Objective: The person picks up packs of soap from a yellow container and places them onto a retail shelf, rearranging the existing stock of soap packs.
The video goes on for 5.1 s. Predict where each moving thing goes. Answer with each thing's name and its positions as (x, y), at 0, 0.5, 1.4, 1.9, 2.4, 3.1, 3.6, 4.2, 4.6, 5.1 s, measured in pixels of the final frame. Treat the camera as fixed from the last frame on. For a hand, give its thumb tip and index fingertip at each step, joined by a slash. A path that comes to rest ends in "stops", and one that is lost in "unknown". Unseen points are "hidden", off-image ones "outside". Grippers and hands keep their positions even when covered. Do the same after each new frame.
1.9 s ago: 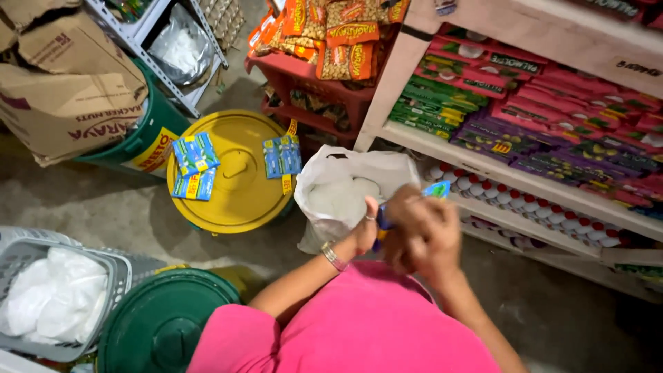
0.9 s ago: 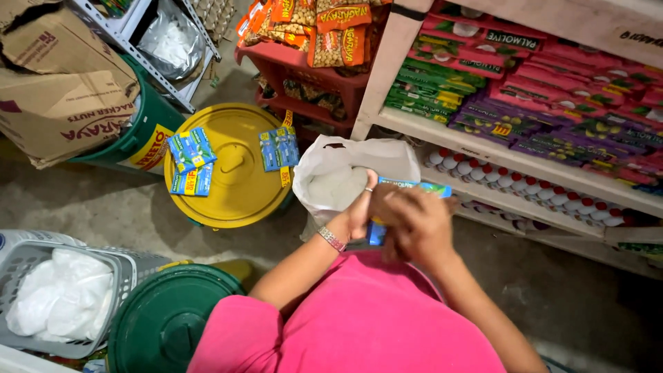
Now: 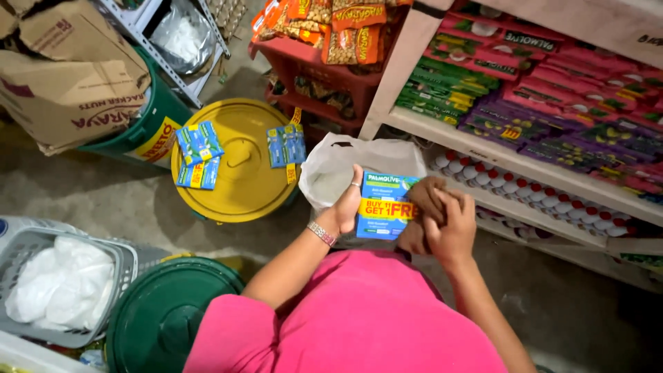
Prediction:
blue Palmolive soap pack: (392, 206) (391, 205) (390, 196) (400, 199) (402, 204) (396, 201) (396, 211) (402, 196) (388, 185) (380, 177)
brown cloth: (423, 211) (420, 220) (395, 262) (400, 230) (406, 223) (427, 228) (421, 242) (379, 244) (368, 229) (379, 238)
left hand: (356, 165)/(401, 186) (367, 185)/(399, 196) (357, 186)/(384, 177) (344, 176)/(403, 172) (355, 180)/(408, 179) (346, 176)/(398, 172) (349, 179)/(405, 182) (348, 171)/(399, 166) (330, 166)/(383, 153) (318, 163)/(371, 150)
right hand: (426, 217)/(430, 194) (422, 220)/(431, 203) (395, 263)/(390, 226) (412, 232)/(408, 208) (420, 225)/(417, 200) (440, 228)/(439, 204) (425, 241)/(423, 222) (381, 240)/(375, 223) (381, 227)/(376, 208) (393, 241)/(388, 219)

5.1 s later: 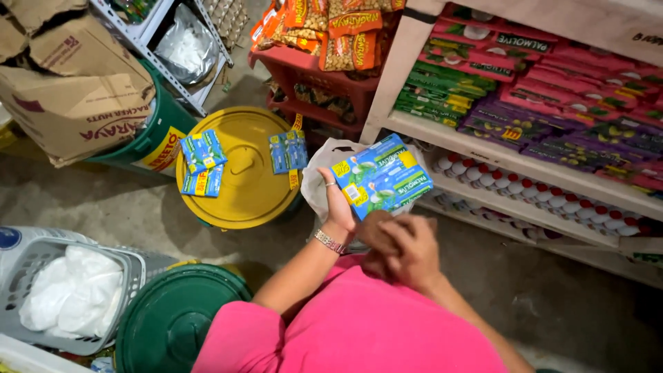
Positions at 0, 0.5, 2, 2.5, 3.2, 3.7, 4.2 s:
blue Palmolive soap pack: (381, 178) (389, 178) (383, 227) (382, 221) (384, 216) (383, 218) (401, 187)
brown cloth: (380, 239) (375, 237) (403, 209) (398, 209) (411, 207) (402, 213) (406, 228)
left hand: (319, 165)/(372, 152) (329, 169)/(376, 155) (371, 195)/(409, 205) (372, 192)/(409, 199) (363, 182)/(404, 191) (370, 182)/(416, 198) (338, 167)/(395, 162)
right hand: (394, 242)/(389, 221) (393, 241)/(384, 220) (412, 210)/(408, 184) (414, 209)/(410, 181) (422, 207)/(424, 188) (412, 215)/(412, 195) (416, 226)/(420, 214)

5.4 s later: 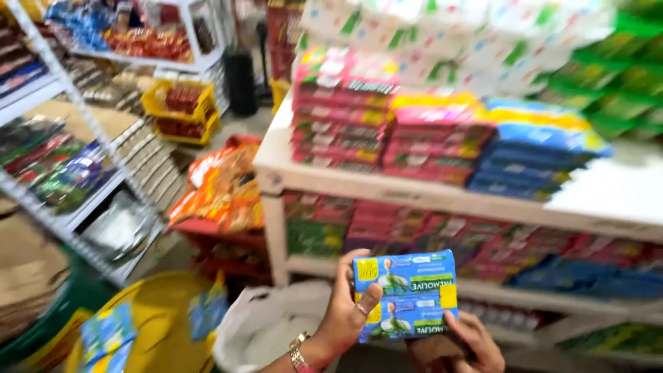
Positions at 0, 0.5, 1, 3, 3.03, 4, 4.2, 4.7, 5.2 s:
blue Palmolive soap pack: (405, 296) (599, 172) (572, 106) hidden hidden hidden hidden hidden hidden
blue Palmolive soap pack: (108, 332) (108, 332) (108, 332) (108, 332) (108, 332) (218, 332) (280, 316) (398, 332) (408, 330)
brown cloth: (435, 352) (520, 274) (615, 187) hidden hidden hidden (347, 327) (428, 304) (424, 327)
left hand: (378, 291)/(368, 259) (529, 216)/(554, 182) (555, 133)/(558, 104) (129, 321)/(96, 335) (128, 319)/(97, 335) (204, 341)/(218, 325) (259, 317)/(284, 302) (359, 309)/(396, 298) (368, 307)/(408, 297)

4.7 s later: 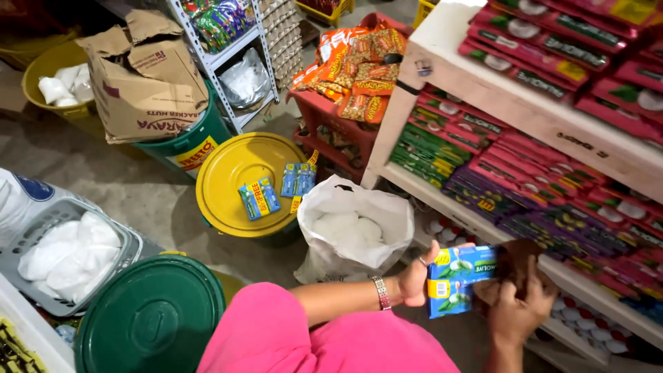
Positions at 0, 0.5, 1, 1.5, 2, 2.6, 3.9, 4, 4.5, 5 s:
blue Palmolive soap pack: (466, 279) (478, 280) (479, 258) (494, 272) (480, 252) (489, 266) (449, 273) (447, 259) (421, 238) (522, 281)
brown cloth: (510, 269) (494, 288) (465, 286) (484, 282) (448, 291) (453, 284) (496, 264) (440, 252) (478, 320) (489, 309)
left hand: (433, 241)/(474, 248) (444, 243)/(490, 252) (429, 228)/(476, 252) (448, 254)/(493, 263) (425, 213)/(487, 241) (436, 225)/(491, 267) (429, 282)/(466, 254) (420, 276)/(449, 250) (414, 246)/(426, 223) (470, 252)/(471, 239)
right hand: (508, 283)/(523, 260) (491, 301)/(508, 275) (472, 303)/(488, 279) (493, 297)/(507, 267) (455, 304)/(470, 281) (461, 301)/(480, 276) (499, 268)/(512, 250) (450, 268)/(462, 243) (490, 281)/(503, 277) (499, 317)/(522, 313)

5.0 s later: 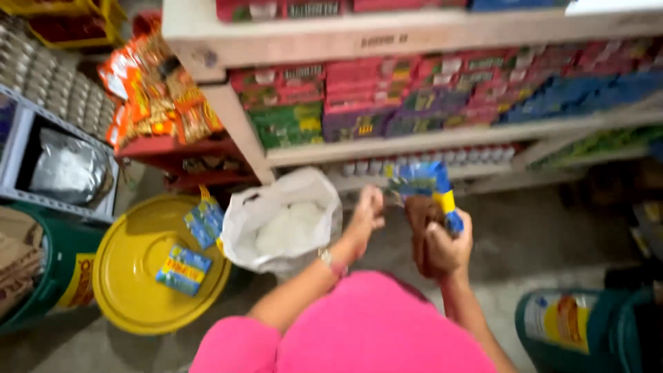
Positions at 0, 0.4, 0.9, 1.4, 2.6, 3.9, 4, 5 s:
blue Palmolive soap pack: (427, 191) (405, 200) (427, 210) (432, 202) (424, 207) (414, 202) (415, 199) (399, 199)
brown cloth: (423, 230) (430, 263) (448, 209) (422, 217) (462, 190) (430, 225) (411, 238) (411, 216)
left hand: (380, 199)/(375, 186) (367, 190)/(398, 184) (384, 202)/(431, 195) (376, 202)/(433, 206) (380, 201)/(422, 192) (362, 192)/(413, 185) (360, 189)/(413, 186) (350, 192)/(396, 184)
right hand: (432, 230)/(443, 214) (437, 266)/(435, 230) (452, 216)/(458, 192) (433, 230)/(435, 208) (465, 187)/(478, 173) (437, 226)/(444, 210) (428, 241)/(428, 220) (420, 213)/(427, 199)

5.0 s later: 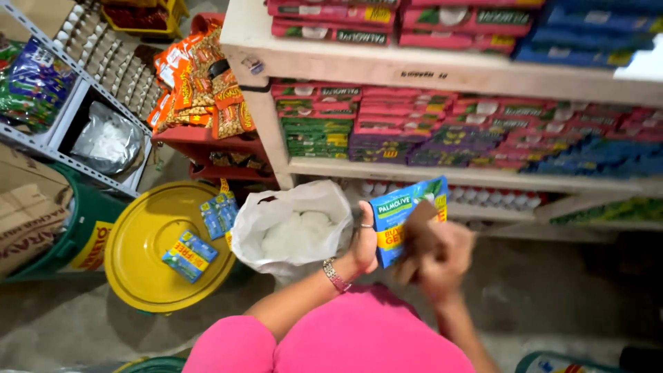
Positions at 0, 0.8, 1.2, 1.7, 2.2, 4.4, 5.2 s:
blue Palmolive soap pack: (409, 219) (503, 222) (545, 189) (563, 173) outside hidden hidden
brown cloth: (418, 238) (552, 199) (543, 222) (604, 243) outside (528, 230) hidden
left hand: (361, 203)/(410, 203) (479, 206)/(506, 209) (523, 205)/(528, 194) (552, 183)/(540, 163) outside (352, 237)/(345, 224) (208, 261)/(195, 272)
right hand: (428, 236)/(438, 224) (548, 200)/(568, 181) (547, 226)/(564, 208) (595, 229)/(637, 189) outside (427, 262)/(391, 205) (399, 251)/(395, 248)

